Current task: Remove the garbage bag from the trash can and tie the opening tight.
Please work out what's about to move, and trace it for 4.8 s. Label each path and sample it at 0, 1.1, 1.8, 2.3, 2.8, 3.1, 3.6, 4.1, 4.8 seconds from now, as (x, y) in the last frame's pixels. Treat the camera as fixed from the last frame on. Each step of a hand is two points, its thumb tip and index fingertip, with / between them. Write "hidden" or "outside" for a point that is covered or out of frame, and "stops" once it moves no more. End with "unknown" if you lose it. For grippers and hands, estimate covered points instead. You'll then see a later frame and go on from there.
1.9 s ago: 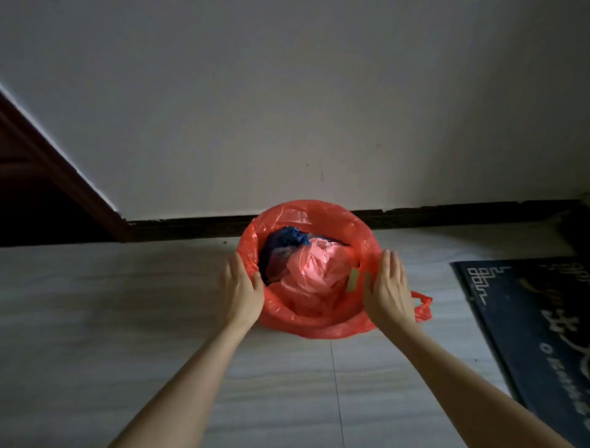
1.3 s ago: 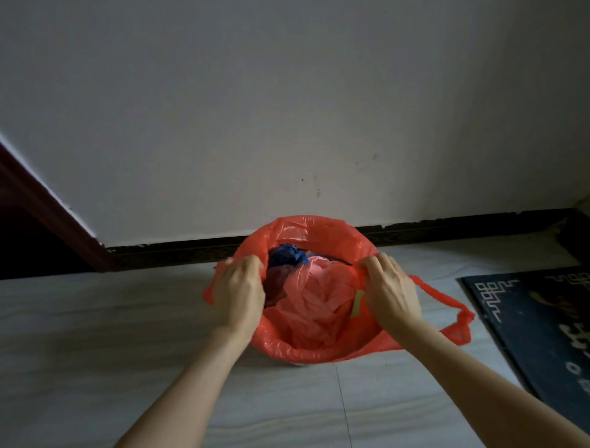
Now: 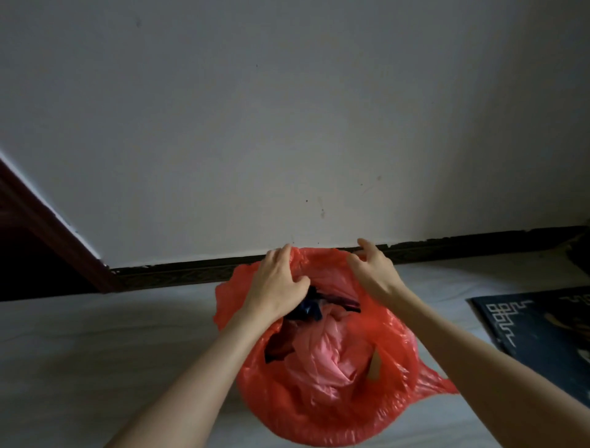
red plastic garbage bag: (324, 346) (324, 336) (327, 332) (346, 343) (342, 322) (337, 317) (333, 331) (329, 355) (354, 305)
lavender perforated trash can: (323, 351) (330, 326) (330, 326) (330, 326) (330, 326) (330, 326) (330, 326) (330, 326) (354, 319)
left hand: (297, 274)/(287, 241) (297, 382)/(284, 305) (300, 344)/(289, 345) (317, 424)/(329, 316) (278, 381)/(298, 348) (283, 326)/(296, 324) (257, 316)/(266, 294) (308, 332)/(313, 332) (325, 355)/(298, 297)
right hand: (348, 255)/(357, 237) (363, 407)/(351, 323) (371, 353)/(370, 354) (377, 370)/(373, 334) (410, 344)/(387, 334) (399, 328)/(383, 306) (396, 356)/(389, 342) (334, 353)/(316, 300) (397, 293)/(390, 291)

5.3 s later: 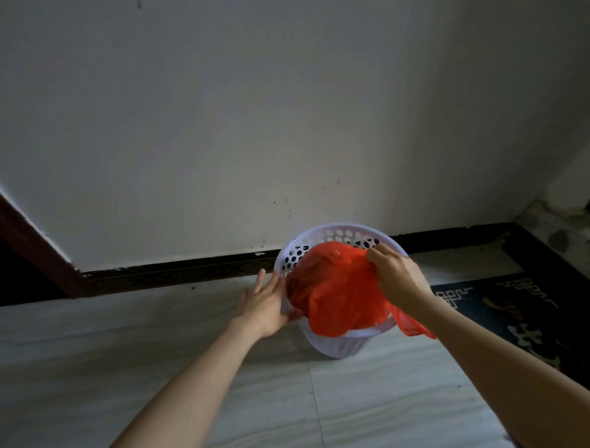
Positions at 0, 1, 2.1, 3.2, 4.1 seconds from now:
red plastic garbage bag: (339, 288) (335, 292) (304, 223) (137, 440) (102, 429)
lavender perforated trash can: (341, 289) (334, 324) (310, 299) stops
left hand: (304, 310)/(286, 270) (301, 296)/(296, 299) (221, 236)/(215, 221) (36, 426)/(23, 406) (59, 309)/(49, 277)
right hand: (382, 266)/(371, 262) (364, 265)/(358, 265) (342, 180)/(328, 171) (185, 416)/(177, 343) (144, 305)/(141, 229)

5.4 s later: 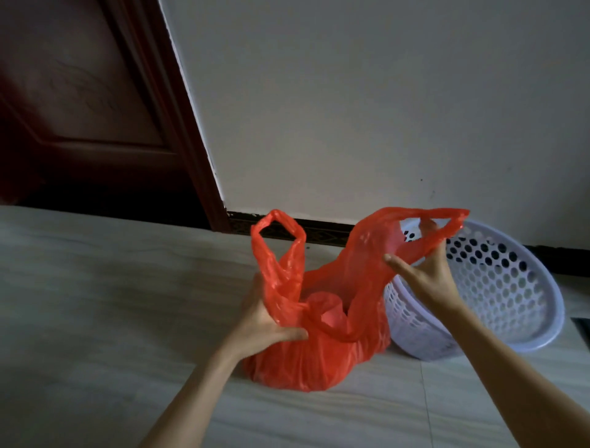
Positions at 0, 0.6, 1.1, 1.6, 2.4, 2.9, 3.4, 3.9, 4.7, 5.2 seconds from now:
red plastic garbage bag: (318, 328) (315, 321) (315, 324) (308, 327) (310, 338) (321, 354) (325, 360) (327, 362) (325, 369) (336, 374)
left hand: (312, 339)/(284, 275) (263, 278)/(286, 277) (258, 273)/(268, 278) (286, 298)/(269, 269) (307, 316)/(289, 297) (294, 304)/(302, 306) (299, 302)/(306, 299) (338, 317)/(343, 321) (324, 299)/(329, 317) (310, 311)/(319, 342)
right hand: (379, 255)/(412, 214) (318, 274)/(315, 253) (327, 257)/(324, 271) (321, 271)/(331, 244) (322, 278)/(327, 274) (328, 307)/(325, 304) (330, 309)/(317, 315) (340, 315)/(335, 311) (321, 324)/(311, 317) (330, 289)/(312, 316)

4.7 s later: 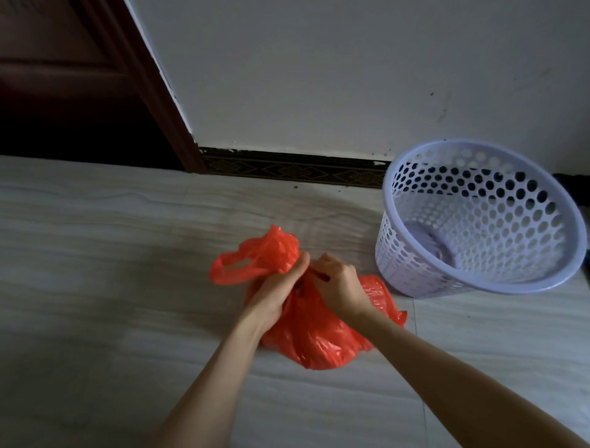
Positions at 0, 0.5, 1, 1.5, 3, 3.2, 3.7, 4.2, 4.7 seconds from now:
red plastic garbage bag: (313, 317) (325, 322) (320, 316) (304, 301) (302, 317) (306, 319) (310, 313) stops
left hand: (310, 244)/(318, 262) (297, 257)/(306, 291) (268, 247)/(306, 259) (301, 276)/(290, 266) (290, 286)/(299, 267) (299, 282)/(295, 261) (284, 280)/(287, 275) (279, 275)/(287, 272) (277, 286)/(279, 296)
right hand: (308, 271)/(297, 264) (318, 233)/(300, 262) (329, 245)/(323, 244) (362, 267)/(331, 264) (329, 291)/(312, 268) (334, 284)/(322, 276) (342, 283)/(327, 268) (346, 287)/(327, 268) (355, 291)/(341, 282)

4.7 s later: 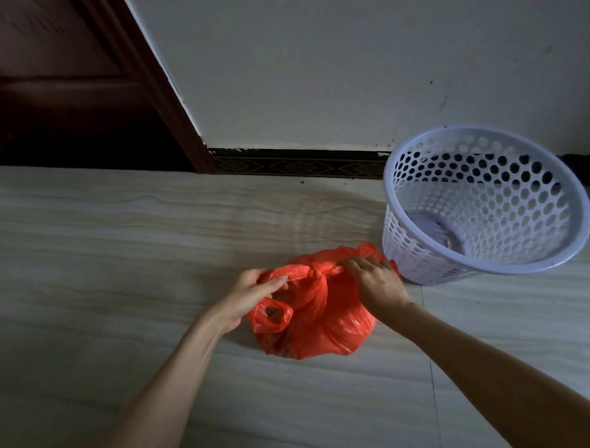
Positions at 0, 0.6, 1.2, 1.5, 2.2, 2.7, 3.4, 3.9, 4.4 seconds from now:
red plastic garbage bag: (318, 303) (293, 298) (294, 297) (302, 294) (304, 323) (302, 342) (288, 285) (297, 296) (310, 299)
left hand: (284, 275)/(286, 284) (230, 282)/(231, 290) (238, 266)/(264, 264) (308, 272)/(282, 237) (304, 295)/(306, 282) (290, 277)/(295, 296) (291, 297)/(299, 287) (268, 275)/(276, 257) (294, 299)/(307, 287)
right hand: (359, 278)/(347, 271) (377, 278)/(364, 274) (359, 281)/(352, 262) (351, 266)/(337, 264) (323, 277)/(307, 252) (322, 258)/(326, 255) (337, 272)/(317, 246) (322, 307)/(320, 303) (339, 282)/(335, 277)

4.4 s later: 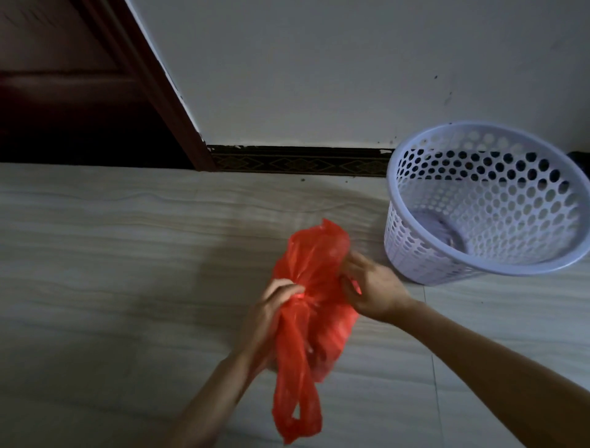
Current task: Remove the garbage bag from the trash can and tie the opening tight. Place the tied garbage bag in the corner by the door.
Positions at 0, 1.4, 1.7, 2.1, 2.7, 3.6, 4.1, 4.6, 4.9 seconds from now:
red plastic garbage bag: (312, 300) (313, 296) (316, 295) (321, 295) outside hidden hidden hidden hidden
left hand: (295, 300)/(308, 288) (288, 302)/(284, 295) (268, 308)/(269, 302) (278, 338)/(283, 300) unknown
right hand: (341, 282)/(337, 278) (321, 282)/(319, 278) (354, 283)/(348, 284) (327, 314)/(309, 282) outside unknown

